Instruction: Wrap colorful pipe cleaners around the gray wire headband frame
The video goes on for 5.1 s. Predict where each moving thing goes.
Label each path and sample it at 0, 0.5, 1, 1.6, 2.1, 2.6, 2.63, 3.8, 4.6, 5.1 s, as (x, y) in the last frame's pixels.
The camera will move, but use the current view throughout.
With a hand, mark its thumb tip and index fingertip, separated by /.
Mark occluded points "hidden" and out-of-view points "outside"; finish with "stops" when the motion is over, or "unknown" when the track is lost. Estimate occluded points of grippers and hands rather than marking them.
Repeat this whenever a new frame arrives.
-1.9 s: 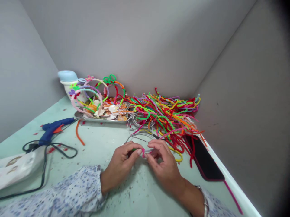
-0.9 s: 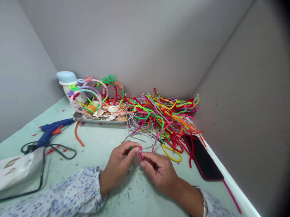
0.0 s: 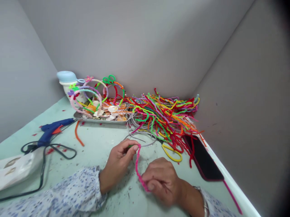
gray wire headband frame with green-wrapped end: (149, 145) (151, 148) (153, 149) (153, 150) (153, 150) (147, 152) (147, 152) (148, 153) stops
pink pipe cleaner: (145, 185) (146, 171) (148, 175) (150, 176) (149, 176) (148, 172) (148, 172) (155, 179) (159, 181) (161, 183)
left hand: (138, 147)/(140, 147) (140, 149)/(142, 151) (141, 152)/(145, 154) (142, 154)/(147, 155) (141, 152)/(145, 154) (141, 151)/(144, 154) (141, 151)/(144, 154) (141, 151)/(145, 153) (141, 153)/(144, 155) (141, 153)/(143, 155)
right hand: (148, 184)/(143, 189) (143, 157)/(142, 156) (143, 158)/(142, 163) (144, 158)/(144, 164) (144, 158)/(143, 165) (150, 154)/(145, 149) (149, 154)/(145, 150) (148, 153)/(145, 151) (147, 154)/(145, 156) (146, 154)/(144, 154)

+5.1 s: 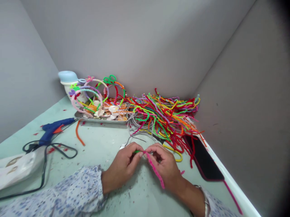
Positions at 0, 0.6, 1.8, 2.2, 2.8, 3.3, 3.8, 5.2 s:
gray wire headband frame with green-wrapped end: (151, 153) (140, 153) (147, 137) (145, 135) (144, 138) (140, 134) (137, 136) (135, 139)
pink pipe cleaner: (162, 183) (170, 177) (175, 135) (182, 143) (175, 154) (174, 144) (170, 144) (162, 136)
left hand: (142, 153)/(144, 155) (144, 154)/(145, 158) (148, 142)/(148, 134) (147, 136)/(148, 143) (147, 135)/(142, 150) (143, 131)/(140, 142) (141, 133)/(138, 146) (136, 136)/(134, 149)
right hand: (147, 154)/(145, 154) (145, 154)/(150, 159) (151, 136)/(153, 142) (150, 136)/(150, 142) (146, 143)/(145, 148) (142, 138)/(142, 141) (139, 140)/(140, 144) (138, 140)/(138, 145)

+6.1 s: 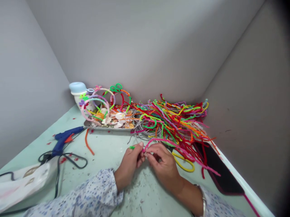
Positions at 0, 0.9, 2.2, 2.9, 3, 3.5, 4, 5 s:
pink pipe cleaner: (179, 148) (173, 138) (168, 135) (167, 134) (167, 134) (167, 135) (166, 135) (164, 136)

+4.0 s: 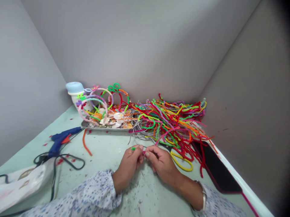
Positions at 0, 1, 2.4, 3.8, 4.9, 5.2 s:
pink pipe cleaner: (164, 135) (162, 135) (162, 138) (149, 161) (149, 163) (145, 161)
right hand: (146, 152)/(144, 157) (146, 151)/(146, 156) (147, 153)/(146, 149) (151, 151)/(148, 151) (153, 151)/(150, 149) (147, 160)/(144, 160)

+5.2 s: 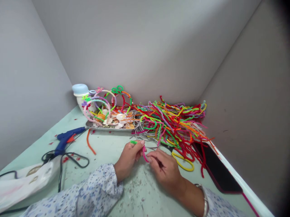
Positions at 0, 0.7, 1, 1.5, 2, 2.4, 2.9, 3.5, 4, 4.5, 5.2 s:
pink pipe cleaner: (147, 160) (139, 192) (155, 190) (161, 191) (162, 183) (179, 176) (190, 159) (181, 144) (174, 139) (173, 139) (170, 139)
left hand: (145, 141)/(144, 153) (144, 141)/(143, 155) (144, 142)/(140, 154) (148, 145)/(143, 155) (148, 145)/(143, 152) (148, 145)/(144, 153) (149, 146)/(145, 154) (149, 146)/(145, 153) (150, 147)/(146, 153) (151, 149)/(148, 153) (153, 153)/(148, 153)
right hand: (150, 159)/(146, 159) (149, 167)/(140, 174) (152, 157)/(145, 152) (152, 156)/(145, 153) (152, 154)/(148, 150) (153, 152)/(149, 149) (154, 151)/(151, 151) (152, 148)/(152, 152) (151, 147)/(153, 155) (153, 147)/(153, 152) (152, 148)/(153, 157)

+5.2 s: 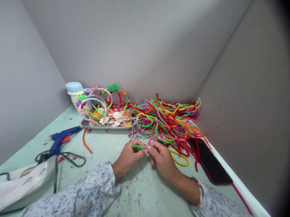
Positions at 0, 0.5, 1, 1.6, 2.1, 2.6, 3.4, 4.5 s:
pink pipe cleaner: (166, 136) (166, 136) (164, 134) (164, 132) (164, 133) (163, 133) (159, 127) (161, 127)
left hand: (149, 150)/(144, 150) (149, 151)/(144, 151) (147, 149)/(142, 150) (143, 142)/(143, 149) stops
right hand: (148, 145)/(149, 153) (148, 146)/(149, 154) (149, 148)/(149, 147) (150, 147)/(148, 146) (149, 148)/(147, 147) (150, 147)/(147, 146) stops

